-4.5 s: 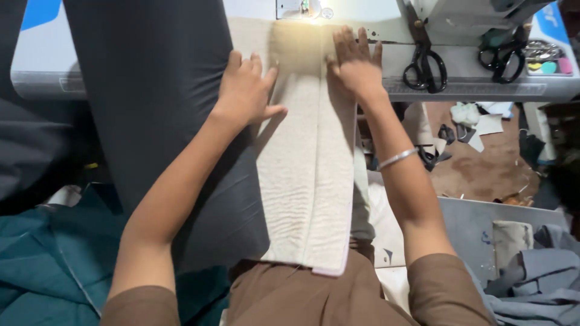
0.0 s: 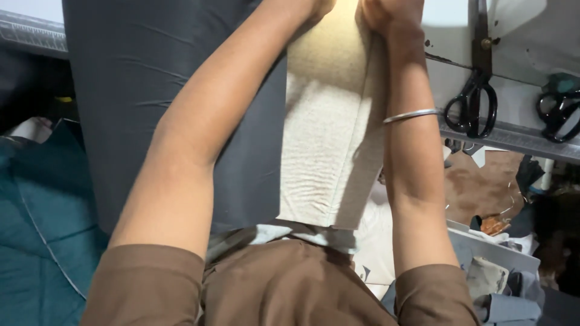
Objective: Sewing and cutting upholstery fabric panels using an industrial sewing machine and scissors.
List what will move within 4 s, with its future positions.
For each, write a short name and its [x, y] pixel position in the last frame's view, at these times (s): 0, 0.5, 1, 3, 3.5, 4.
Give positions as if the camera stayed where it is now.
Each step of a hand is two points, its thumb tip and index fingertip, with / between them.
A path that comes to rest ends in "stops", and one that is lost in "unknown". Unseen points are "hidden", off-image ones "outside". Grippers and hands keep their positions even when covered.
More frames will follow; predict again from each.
grey and beige upholstery panel: hidden hidden [253, 102] [259, 110] [261, 108] [238, 51]

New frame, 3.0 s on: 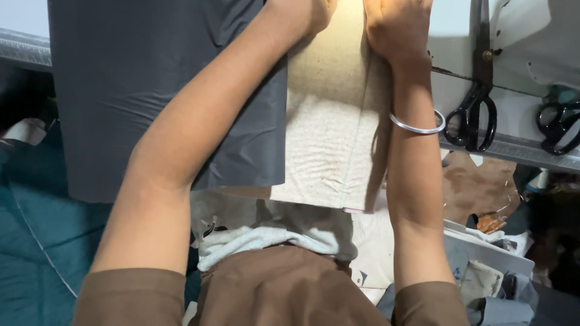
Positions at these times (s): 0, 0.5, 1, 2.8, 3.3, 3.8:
grey and beige upholstery panel: [258, 100] [261, 98] [236, 37] [220, 23] [220, 11] [207, 15]
right hand: [377, 7]/[377, 12] [368, 20]/[371, 23] [364, 22]/[371, 13] [377, 6]/[377, 4] [369, 29]/[371, 0] [366, 20]/outside

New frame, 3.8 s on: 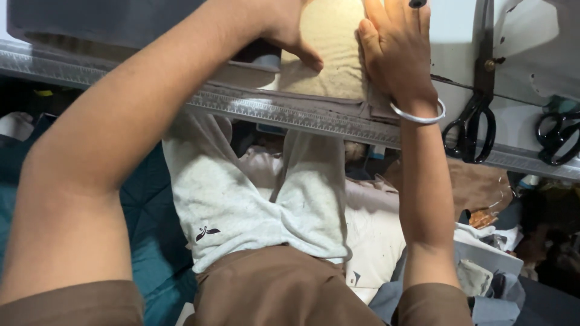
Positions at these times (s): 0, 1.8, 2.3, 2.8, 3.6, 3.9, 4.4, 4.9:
grey and beige upholstery panel: [186, 18] [271, 20] outside outside outside outside outside [54, 1]
large black-handled scissors: [481, 95] [481, 95] [481, 95] [479, 117] [471, 138] [394, 181] [239, 74] [215, 63]
right hand: [366, 26]/outside [394, 16]/[386, 16] [408, 19]/[417, 21] [434, 148]/[452, 133] [454, 176]/[471, 165] [399, 224]/[382, 213] [293, 96]/[242, 120] [263, 75]/[221, 102]

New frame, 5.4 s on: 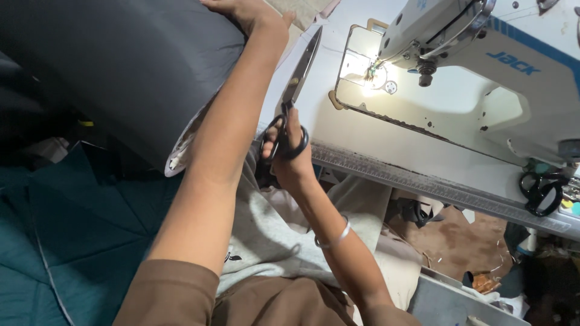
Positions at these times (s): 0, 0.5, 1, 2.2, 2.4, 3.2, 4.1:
grey and beige upholstery panel: [154, 59] [154, 47] [166, 57] [212, 141] [202, 161] [286, 228] [283, 172]
large black-handled scissors: [290, 101] [415, 201] [470, 121] [477, 111] stops
left hand: [290, 11]/[239, 7] [290, 51]/[242, 3] [282, 135]/[255, 75] [193, 61]/outside [177, 77]/outside [274, 157]/[282, 39] [364, 81]/[381, 73]
right hand: [301, 114]/[278, 129] [397, 233]/[397, 236] [448, 160]/[466, 144] [337, 174]/[367, 157] [315, 218]/[348, 186] [422, 221]/[447, 199] [364, 115]/[378, 88]

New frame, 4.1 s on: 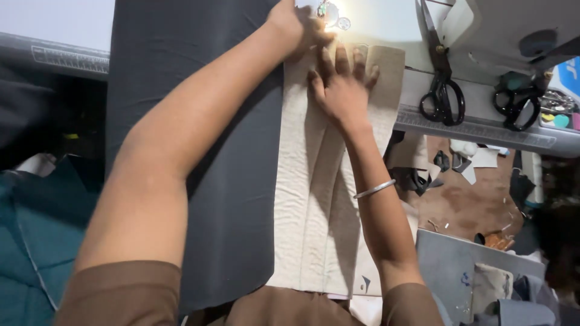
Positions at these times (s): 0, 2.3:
grey and beige upholstery panel: [245, 149] [255, 139]
right hand: [312, 76]/[322, 48] [319, 45]/[325, 22]

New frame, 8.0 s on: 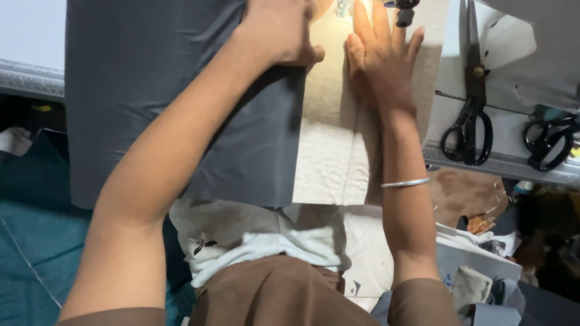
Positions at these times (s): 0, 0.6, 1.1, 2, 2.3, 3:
grey and beige upholstery panel: [258, 100] [257, 100] [251, 91] [251, 47] [248, 39] [240, 18]
right hand: [352, 41]/[361, 3] [363, 33]/[367, 27] [370, 23]/[369, 29] [373, 25]/[373, 7] [380, 16]/[373, 12] [362, 30]/outside

